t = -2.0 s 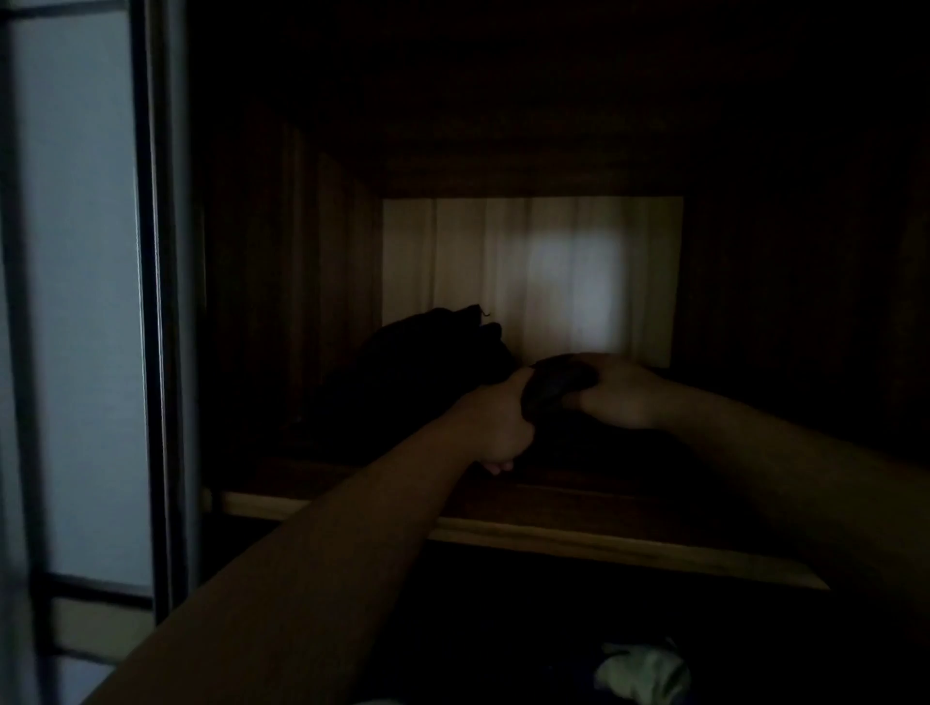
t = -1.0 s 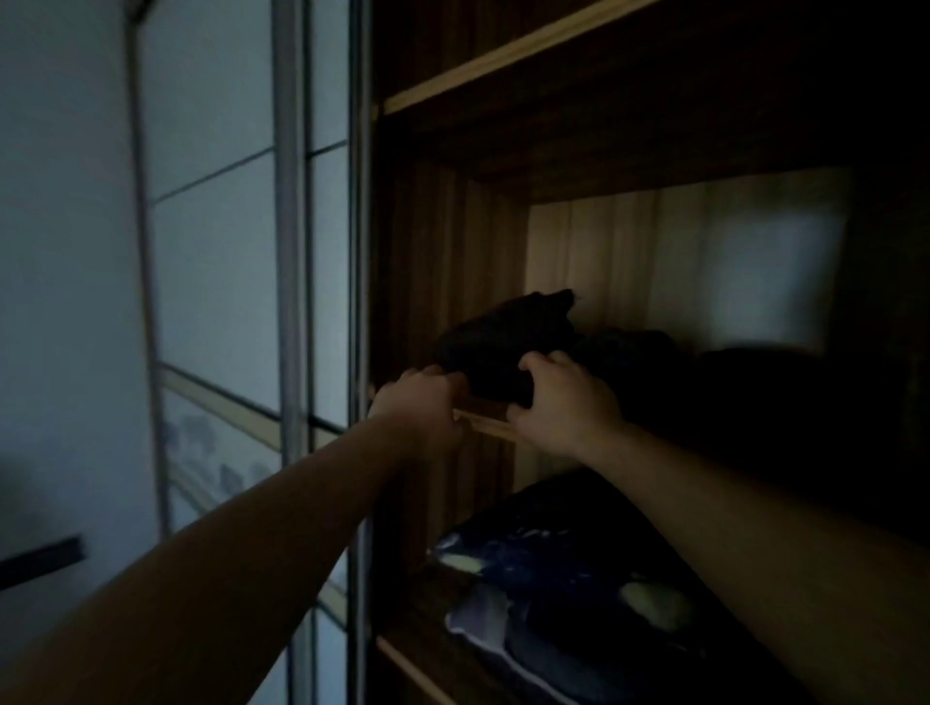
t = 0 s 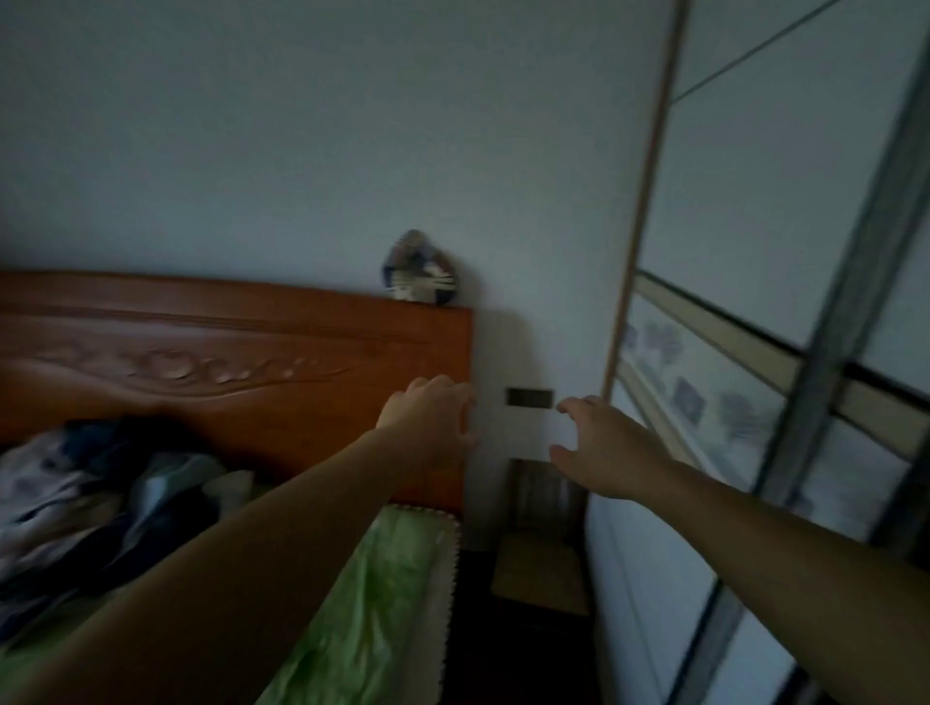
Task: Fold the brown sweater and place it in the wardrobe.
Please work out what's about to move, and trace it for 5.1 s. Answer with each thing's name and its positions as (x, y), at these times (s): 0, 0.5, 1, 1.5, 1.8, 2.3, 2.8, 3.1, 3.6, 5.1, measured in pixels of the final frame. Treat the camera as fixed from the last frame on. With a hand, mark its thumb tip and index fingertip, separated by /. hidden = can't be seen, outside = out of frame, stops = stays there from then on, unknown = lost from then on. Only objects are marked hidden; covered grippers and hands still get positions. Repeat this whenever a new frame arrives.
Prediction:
left hand: (480, 434)/(477, 395) outside/(9, 654) unknown
right hand: (544, 440)/(558, 397) (234, 584)/(249, 518) outside outside outside outside outside outside outside unknown

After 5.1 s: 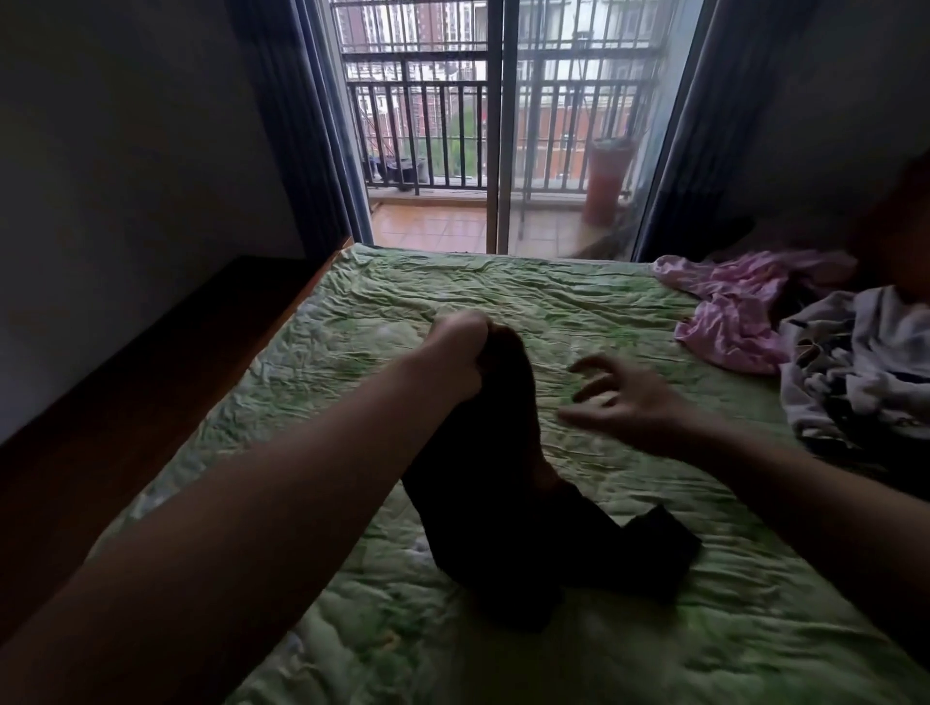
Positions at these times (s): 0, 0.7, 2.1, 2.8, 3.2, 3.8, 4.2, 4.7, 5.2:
brown sweater with gray trim: (501, 501) (596, 467) (560, 491) (560, 487) (568, 421) (598, 287) (546, 488) (541, 514) (537, 520)
left hand: (493, 334)/(499, 336) (605, 370)/(592, 351) (450, 379)/(461, 368) (453, 393)/(472, 401) (510, 286)/(524, 288) (497, 250)/(501, 247) (458, 595)/(459, 577) (495, 612)/(457, 628) (441, 550)/(430, 553)
right hand: (556, 421)/(564, 381) (640, 280)/(627, 275) (709, 367)/(693, 373) (717, 445)/(697, 458) (643, 305)/(618, 308) (705, 260)/(689, 262) (614, 630)/(614, 629) (574, 640)/(598, 659) (622, 593)/(646, 594)

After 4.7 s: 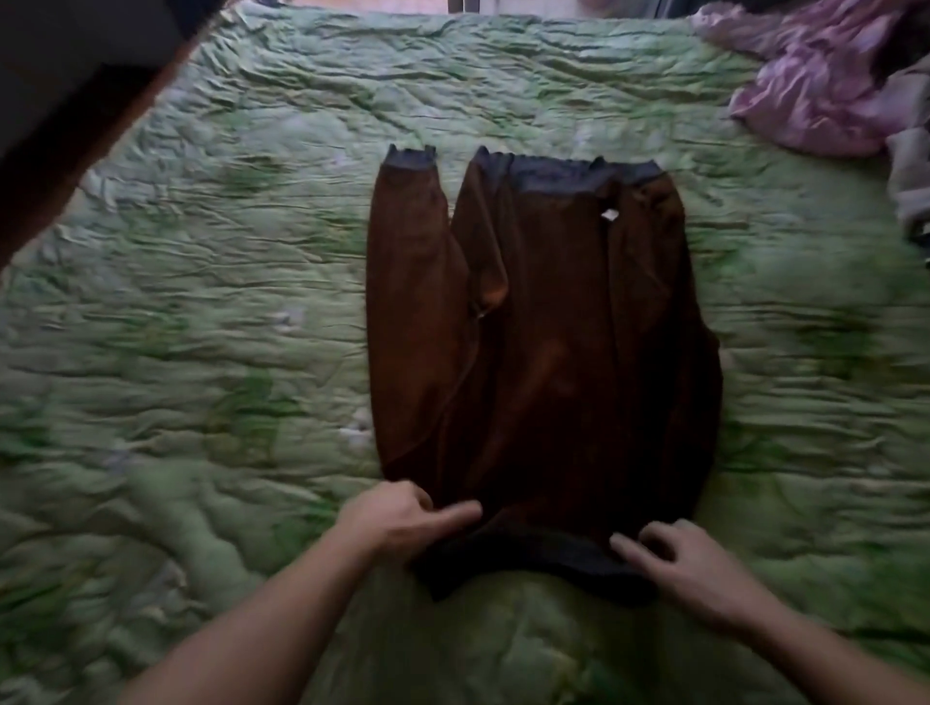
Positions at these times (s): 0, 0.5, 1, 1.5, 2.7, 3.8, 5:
brown sweater with gray trim: (549, 363) (539, 374) (545, 367) (543, 313) (541, 309) (521, 289) (527, 326)
left hand: (481, 512)/(422, 534) (396, 426)/(381, 430) (496, 384)/(512, 342) (496, 261)/(471, 235) (457, 229)/(442, 204) (469, 236)/(460, 221) (643, 287)/(630, 249)
right hand: (604, 542)/(635, 558) (663, 465)/(696, 462) (610, 399)/(592, 374) (613, 267)/(626, 248) (665, 218)/(675, 223) (493, 194)/(505, 187) (693, 256)/(697, 278)

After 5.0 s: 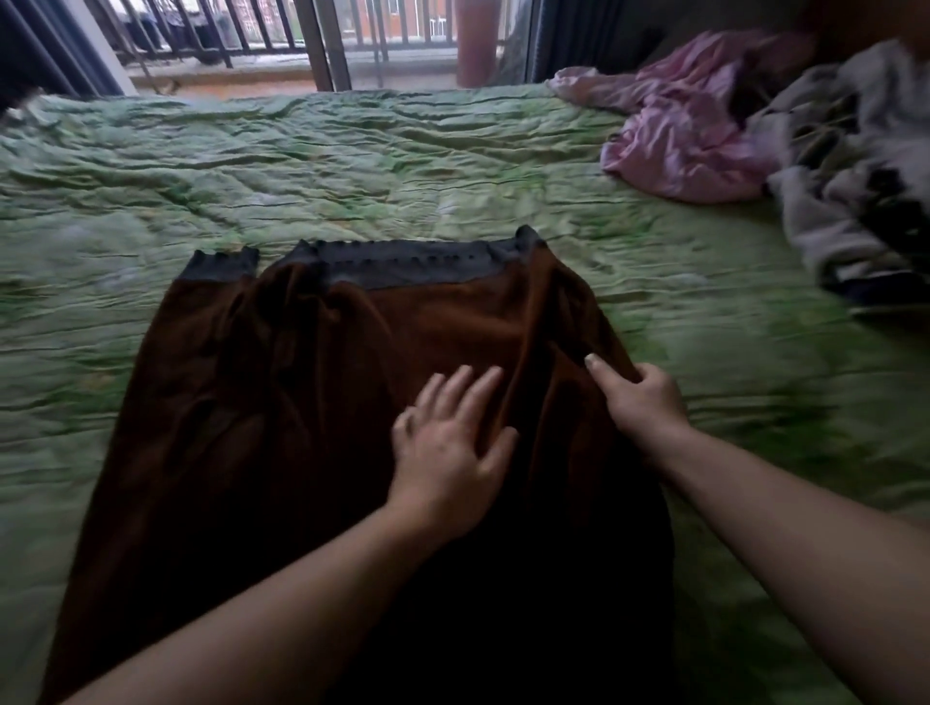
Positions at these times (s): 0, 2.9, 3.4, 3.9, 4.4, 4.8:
brown sweater with gray trim: (378, 487) hidden (350, 559) (364, 574) (374, 472) (380, 462)

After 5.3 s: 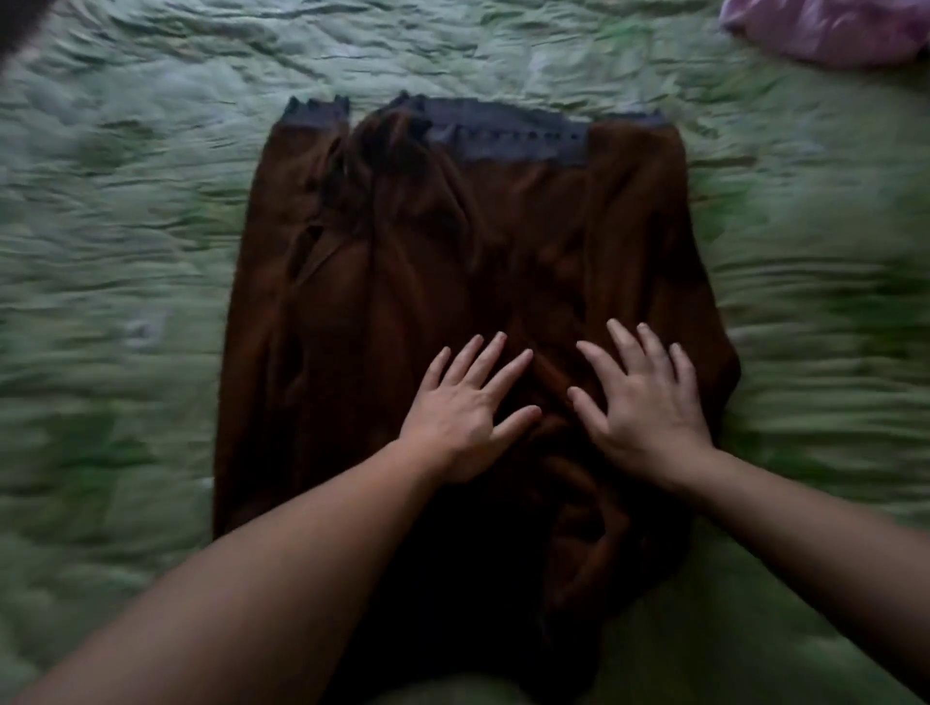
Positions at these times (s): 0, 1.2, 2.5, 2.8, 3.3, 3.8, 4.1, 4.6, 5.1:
brown sweater with gray trim: (465, 378) (432, 471) (470, 373) (481, 375) (456, 367) (466, 378) (453, 347) (428, 318) (417, 305)
left hand: (533, 405)/(529, 344) (329, 630)/(333, 600) (288, 324)/(282, 310) (336, 289)/(342, 263) (318, 321)/(312, 318) (282, 365)/(264, 379) (294, 339)/(242, 366) (294, 338)/(232, 363) (295, 336)/(237, 359)
right hand: (571, 388)/(582, 337) outside (437, 269)/(442, 286) (416, 279)/(442, 310) (363, 273)/(341, 315) (339, 353)/(346, 375) (330, 163)/(371, 214) (333, 115)/(324, 135) (305, 95)/(296, 132)

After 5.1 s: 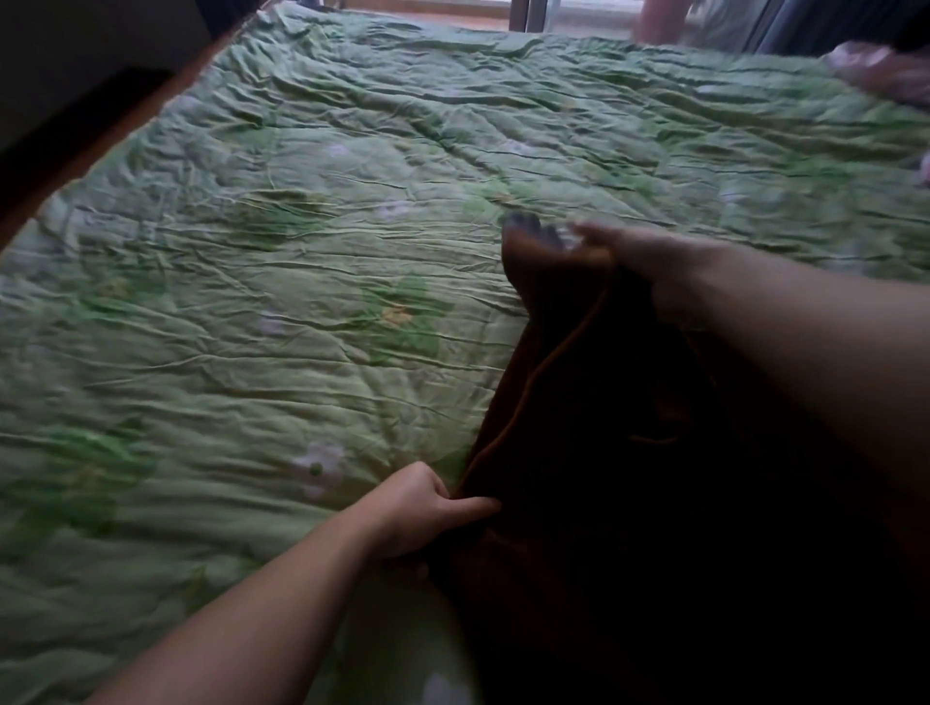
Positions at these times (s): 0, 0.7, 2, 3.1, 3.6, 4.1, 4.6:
brown sweater with gray trim: (705, 523) (686, 512) (673, 502) (746, 600) outside outside outside
left hand: (500, 505)/(437, 533) (502, 499)/(446, 532) (501, 496)/(445, 522) (485, 492)/(446, 539) outside/(528, 698) outside outside
right hand: (559, 230)/(553, 274) (601, 258)/(620, 224) (559, 241)/(584, 222) (555, 535)/(582, 459) outside outside outside

